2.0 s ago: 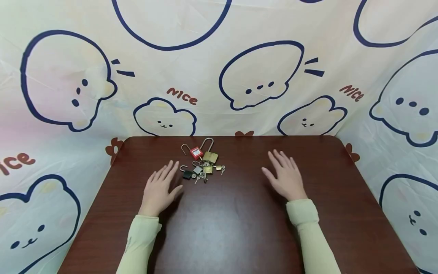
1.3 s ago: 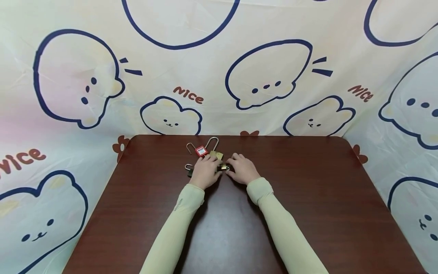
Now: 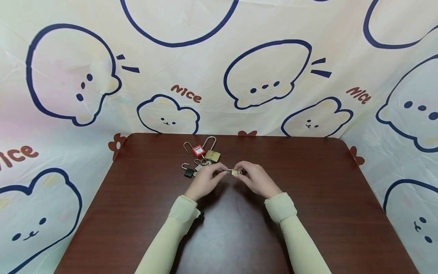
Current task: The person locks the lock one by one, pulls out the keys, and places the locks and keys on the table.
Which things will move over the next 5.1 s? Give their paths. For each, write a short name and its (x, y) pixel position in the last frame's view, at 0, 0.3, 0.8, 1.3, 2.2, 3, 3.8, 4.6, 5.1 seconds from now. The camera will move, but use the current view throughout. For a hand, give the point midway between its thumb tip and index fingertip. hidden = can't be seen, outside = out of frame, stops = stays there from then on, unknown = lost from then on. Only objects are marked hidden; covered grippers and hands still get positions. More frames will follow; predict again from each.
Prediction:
small brass padlock: (234, 173) (235, 173) (236, 172) (236, 171) (236, 170) (234, 171) (234, 170) (235, 171) (227, 167)
small silver key: (240, 173) (242, 173) (242, 172) (243, 170) (240, 170) hidden hidden (240, 171) (254, 163)
right hand: (230, 174) (232, 173) (232, 174) (232, 172) (234, 170) (230, 175) (229, 173) (233, 172) (249, 165)

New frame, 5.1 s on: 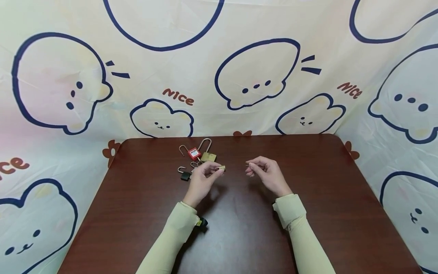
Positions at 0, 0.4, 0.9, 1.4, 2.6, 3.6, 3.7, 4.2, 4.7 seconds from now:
small brass padlock: (222, 168) (224, 170) (226, 170) (227, 171) (229, 171) (243, 167) (247, 166) (266, 161) (276, 167)
small silver key: (248, 163) (252, 162) (263, 160) (278, 160) (295, 165) stops
left hand: (219, 170) (221, 171) (223, 172) (224, 173) (227, 173) (236, 171) (239, 170) (257, 168) (269, 173)
right hand: (244, 165) (249, 164) (259, 162) (274, 161) (231, 172) (240, 169) (244, 167) (262, 162) (273, 167)

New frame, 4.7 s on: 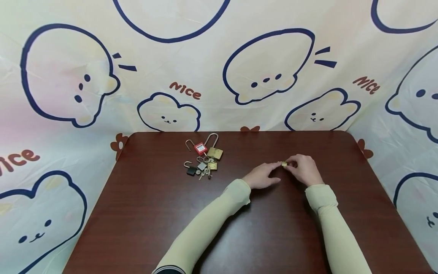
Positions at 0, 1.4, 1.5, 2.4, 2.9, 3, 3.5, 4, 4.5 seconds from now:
small brass padlock: (284, 164) hidden hidden (293, 166) stops
medium brass padlock: (212, 166) (212, 166) (212, 166) (213, 166) (219, 169) (219, 169) (229, 162) stops
silver keys on a ring: (209, 174) (209, 174) (209, 174) (209, 174) (219, 178) (219, 178) (228, 155) stops
left hand: (277, 171) (253, 166) (245, 165) (206, 163) (210, 165) (211, 165) (222, 161) stops
right hand: (281, 165) (280, 162) (276, 162) (217, 168) (215, 169) (217, 169) (227, 163) stops

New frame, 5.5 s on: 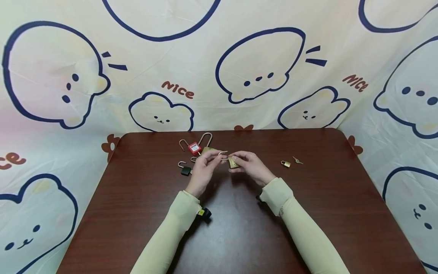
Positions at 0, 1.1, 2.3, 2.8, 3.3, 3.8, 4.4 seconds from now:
left hand: (218, 155) (220, 155) (223, 161) (225, 165) (223, 166) (229, 166) (224, 163)
right hand: (226, 158) (226, 163) (226, 167) (225, 171) (223, 169) (226, 169) (228, 167)

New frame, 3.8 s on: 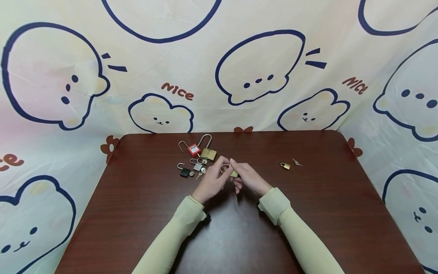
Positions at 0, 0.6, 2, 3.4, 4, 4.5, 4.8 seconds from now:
medium brass padlock: (233, 172) (230, 167) (227, 164) (215, 161) stops
silver keys on a ring: hidden (239, 165) (233, 167) (280, 160) (278, 157) (274, 159) (272, 159)
left hand: (228, 167) (224, 165) (223, 161) (212, 158) stops
right hand: (226, 171) (228, 169) (228, 168) (271, 155) stops

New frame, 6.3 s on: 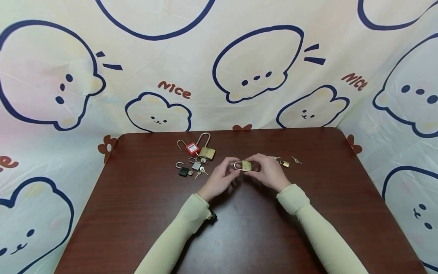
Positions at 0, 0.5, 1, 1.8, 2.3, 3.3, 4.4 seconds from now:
medium brass padlock: (246, 166) (259, 165) (266, 166) (268, 165) (268, 166) (264, 165) (265, 165)
left hand: (236, 166) (246, 169) (253, 173) (257, 175) unknown
right hand: (241, 167) (255, 167) (261, 168) (262, 166) (261, 166) (254, 166) (255, 165)

